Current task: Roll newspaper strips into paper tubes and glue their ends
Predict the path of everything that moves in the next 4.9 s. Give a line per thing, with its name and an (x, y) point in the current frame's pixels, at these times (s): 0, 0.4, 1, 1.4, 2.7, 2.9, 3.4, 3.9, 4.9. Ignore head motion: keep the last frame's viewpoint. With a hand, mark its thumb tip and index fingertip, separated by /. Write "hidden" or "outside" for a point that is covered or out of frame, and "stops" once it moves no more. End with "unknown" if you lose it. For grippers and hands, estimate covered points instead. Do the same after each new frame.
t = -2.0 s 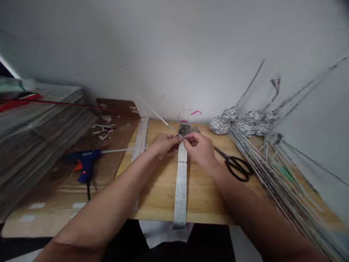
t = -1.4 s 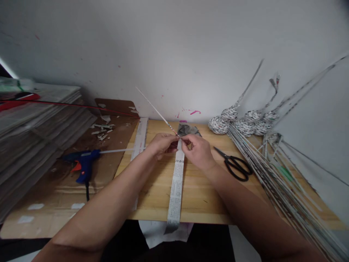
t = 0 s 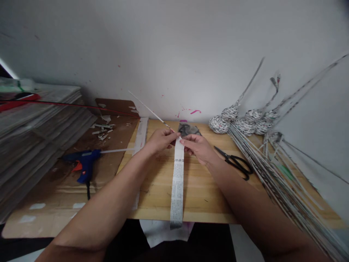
newspaper strip partly rolled into a tube: (179, 145) (178, 146) (181, 149) (187, 156) (180, 145) (181, 144) (179, 144) (180, 145) (188, 159)
left hand: (182, 133)/(177, 140) (184, 135)/(179, 140) (190, 142)/(184, 147) (194, 153)/(192, 155) (184, 135)/(182, 135) (181, 135)/(182, 134) (180, 137)/(181, 135) (182, 136)/(180, 136) (197, 153)/(196, 153)
right hand: (180, 141)/(183, 142) (180, 140)/(183, 143) (187, 133)/(185, 140) (188, 139)/(183, 142) (180, 141)/(184, 142) (182, 139)/(184, 141) (182, 140)/(183, 140) (183, 141)/(185, 145) (189, 141)/(181, 144)

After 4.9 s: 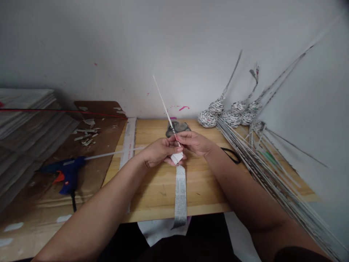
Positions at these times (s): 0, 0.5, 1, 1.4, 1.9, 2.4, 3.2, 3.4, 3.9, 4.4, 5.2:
left hand: (186, 149)/(185, 149) (186, 153)/(185, 156) (187, 152)/(187, 157) (189, 153)/(189, 157) (186, 154)/(187, 154) (187, 157)/(187, 154) (187, 154)/(187, 153) (187, 155)/(186, 153) (186, 152)/(182, 154) stops
right hand: (177, 138)/(170, 141) (179, 136)/(176, 141) (179, 135)/(179, 139) (179, 136)/(180, 139) (179, 139)/(177, 144) (178, 138)/(179, 143) (177, 139)/(178, 144) (177, 139)/(179, 143) (175, 139)/(177, 142) (176, 140)/(173, 143) (174, 141)/(179, 143)

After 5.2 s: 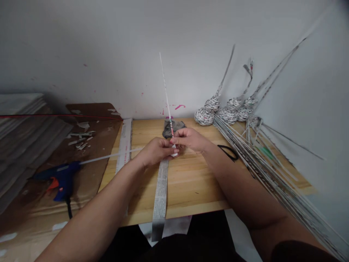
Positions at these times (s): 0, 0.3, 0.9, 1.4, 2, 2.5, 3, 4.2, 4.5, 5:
newspaper strip partly rolled into a tube: (174, 154) (174, 154) (174, 154) (175, 155) (170, 148) (166, 139) stops
left hand: (180, 151)/(179, 153) (181, 152)/(181, 153) (183, 151)/(182, 152) (183, 153)/(181, 155) (177, 140)/(177, 143) (165, 130)/(168, 129) stops
right hand: (169, 141)/(175, 142) (169, 141)/(176, 143) (168, 140)/(175, 141) (170, 139)/(176, 142) (171, 132)/(173, 137) (168, 134)/(169, 134) (170, 132)/(169, 134) (171, 134)/(172, 134) (171, 134)/(172, 136) (169, 136)/(168, 135)

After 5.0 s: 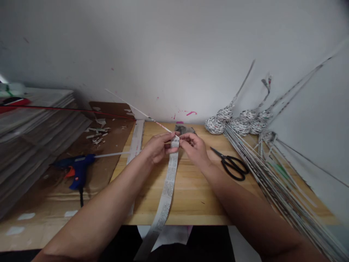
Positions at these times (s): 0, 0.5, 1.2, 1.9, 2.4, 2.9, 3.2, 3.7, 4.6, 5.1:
newspaper strip partly rolled into a tube: (175, 143) (176, 143) (171, 141) (182, 153) (186, 158) (187, 159) (186, 160) (186, 158) (183, 146) (186, 131)
small grey cloth: (184, 130) (184, 130) (184, 130) (183, 136) stops
left hand: (176, 135)/(179, 135) (177, 136)/(181, 135) (172, 133)/(175, 133) (188, 147)/(190, 149) (194, 154)/(194, 155) (194, 158)/(194, 157) (195, 158)/(194, 158) (193, 153)/(194, 156) (187, 154)/(187, 136) (114, 108)/(126, 104)
right hand: (180, 141)/(179, 140) (180, 140)/(179, 142) (184, 138)/(183, 143) (188, 132)/(186, 136) (185, 143)/(181, 147) (185, 144)/(183, 148) (184, 145)/(189, 148) (185, 140)/(188, 145) (185, 138)/(188, 140) (193, 127)/(197, 131)

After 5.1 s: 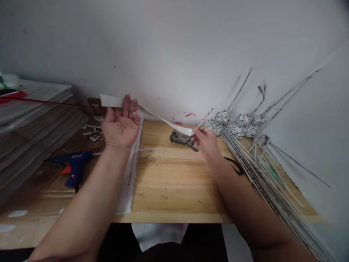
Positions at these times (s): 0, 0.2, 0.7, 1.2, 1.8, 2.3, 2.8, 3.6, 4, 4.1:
newspaper strip partly rolled into a tube: (185, 132) (179, 135) (182, 131) (181, 130) (177, 134) (171, 140) (177, 133) stops
small grey cloth: (181, 138) (181, 138) (181, 138) (181, 138) (178, 143) hidden hidden (179, 148) stops
left hand: (115, 106)/(128, 102) (152, 123)/(145, 117) (158, 120)/(158, 133) (151, 114)/(156, 119) (179, 146)/(185, 141) (180, 145)/(180, 148) unknown
right hand: (192, 128)/(196, 132) (185, 132)/(188, 134) (190, 128)/(193, 131) (189, 129)/(192, 132) (184, 132)/(186, 134) (179, 137)/(181, 139) (186, 132)/(188, 135) stops

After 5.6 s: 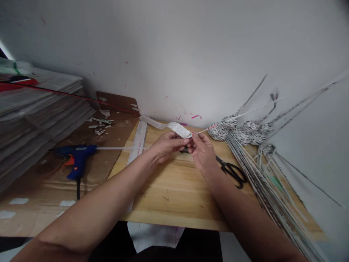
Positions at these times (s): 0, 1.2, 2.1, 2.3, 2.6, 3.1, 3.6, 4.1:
newspaper strip partly rolled into a tube: (184, 132) (179, 132) (175, 128) stops
left hand: (189, 141)/(188, 136) (187, 135)/(185, 137) (181, 131)/(178, 131) stops
right hand: (194, 134)/(195, 138) (187, 137)/(186, 140) (189, 140)/(187, 139) (187, 141)/(186, 139) (187, 141)/(185, 141) (188, 141)/(184, 141) (186, 142)/(184, 141) (185, 142)/(185, 144)

